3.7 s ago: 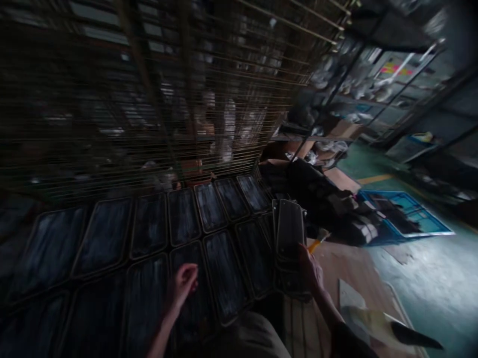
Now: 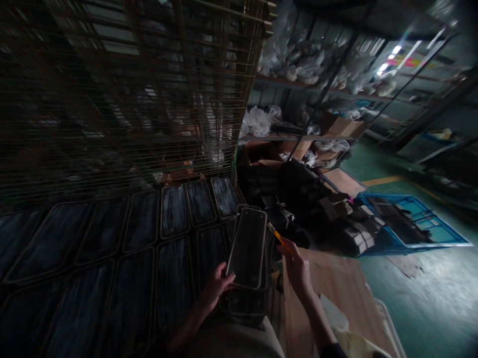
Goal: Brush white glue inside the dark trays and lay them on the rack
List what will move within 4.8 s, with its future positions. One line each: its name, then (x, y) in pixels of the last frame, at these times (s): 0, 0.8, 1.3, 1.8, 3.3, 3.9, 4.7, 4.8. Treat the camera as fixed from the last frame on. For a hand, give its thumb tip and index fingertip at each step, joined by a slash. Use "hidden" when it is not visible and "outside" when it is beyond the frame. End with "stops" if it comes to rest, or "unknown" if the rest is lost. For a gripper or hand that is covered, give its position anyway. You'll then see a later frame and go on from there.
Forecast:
yellow-handled brush: (277, 236) (262, 240) (251, 269) (259, 220) (255, 247) (247, 287) (264, 223) (256, 218)
right hand: (284, 249)/(281, 240) (265, 249)/(260, 244) (260, 267)/(253, 267) (260, 225)/(256, 221) (263, 249)/(258, 247) (260, 293)/(253, 290) (267, 228)/(262, 223) (262, 226)/(256, 222)

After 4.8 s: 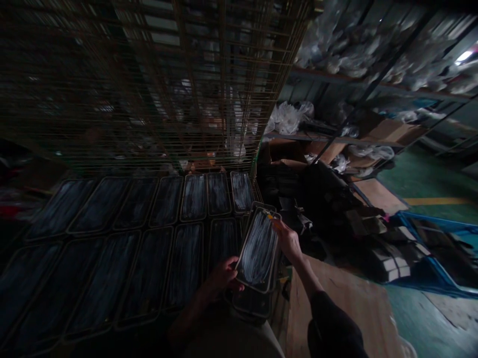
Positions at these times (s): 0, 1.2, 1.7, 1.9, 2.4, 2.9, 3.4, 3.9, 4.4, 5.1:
yellow-handled brush: (272, 219) hidden hidden hidden (277, 240) (279, 218) (276, 223) (274, 238) (273, 242) (272, 243)
dark rectangular tray: (258, 249) (173, 197) (134, 200) stops
dark rectangular tray: hidden (250, 231) (250, 231) (250, 231) (250, 231) (256, 240) (255, 240) (254, 247) stops
left hand: (241, 273)/(240, 259) (135, 209)/(141, 197) (113, 212)/(110, 213) (98, 208)/(96, 211) (212, 269)/(210, 268) (239, 267)/(235, 263) (237, 265)/(234, 265) (235, 276)/(231, 273) (252, 220)/(251, 218) (233, 245)/(230, 247)

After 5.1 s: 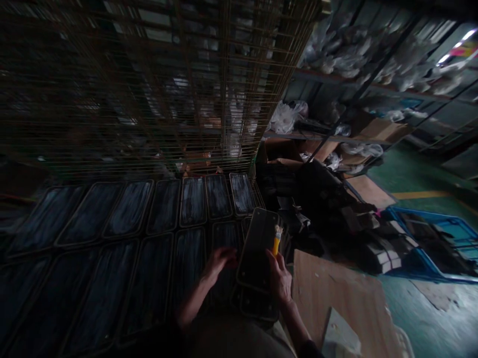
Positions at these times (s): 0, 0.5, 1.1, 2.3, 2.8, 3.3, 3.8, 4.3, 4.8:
yellow-handled brush: (276, 245) (276, 243) (286, 236) (284, 231) (279, 225) (276, 231) (272, 238) (268, 234) (258, 236)
left hand: (238, 250)/(235, 251) (231, 269)/(229, 285) (223, 312)/(221, 325) (231, 292)/(226, 300) (243, 269)/(236, 277) (242, 270)/(237, 278) (243, 272)/(241, 276) stops
right hand: (277, 269)/(266, 250) (277, 266)/(267, 250) (288, 255)/(282, 243) (289, 242)/(284, 232) (282, 233)/(275, 226) unknown

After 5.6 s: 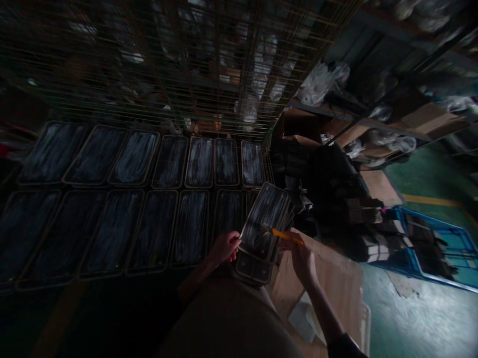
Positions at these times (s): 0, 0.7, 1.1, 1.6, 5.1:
yellow-handled brush: (278, 233) (273, 245) (289, 199) (282, 236) (300, 240)
dark rectangular tray: (264, 220) (264, 221) (263, 222) (265, 221) (170, 160)
left hand: (243, 240)/(241, 243) (243, 241)/(242, 244) (245, 241)/(242, 242) (247, 242)/(244, 238) (156, 188)/(148, 188)
right hand: (288, 239)/(283, 234) (287, 245)/(280, 242) (291, 208)/(285, 201) (292, 240)/(281, 234) (282, 251)/(280, 237)

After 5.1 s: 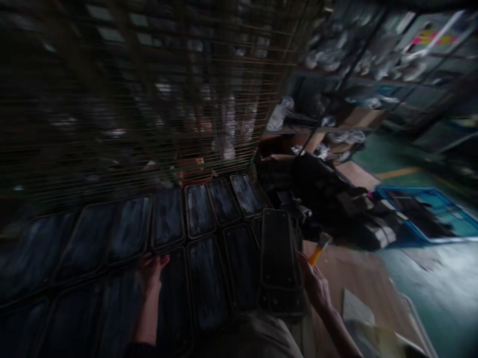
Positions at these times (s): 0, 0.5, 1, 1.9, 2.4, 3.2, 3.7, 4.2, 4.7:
yellow-handled brush: (316, 255) (406, 350) (389, 348) (400, 357) outside (349, 263) (303, 231) (305, 237) (294, 226)
left hand: (163, 252)/(154, 255) (278, 283)/(263, 282) (283, 276)/(265, 276) unknown
right hand: (305, 273)/(298, 259) (421, 357)/(409, 352) (390, 344)/(380, 339) outside outside (361, 271)/(351, 263) (311, 238)/(303, 231) (314, 246)/(308, 239) (296, 229)/(288, 227)

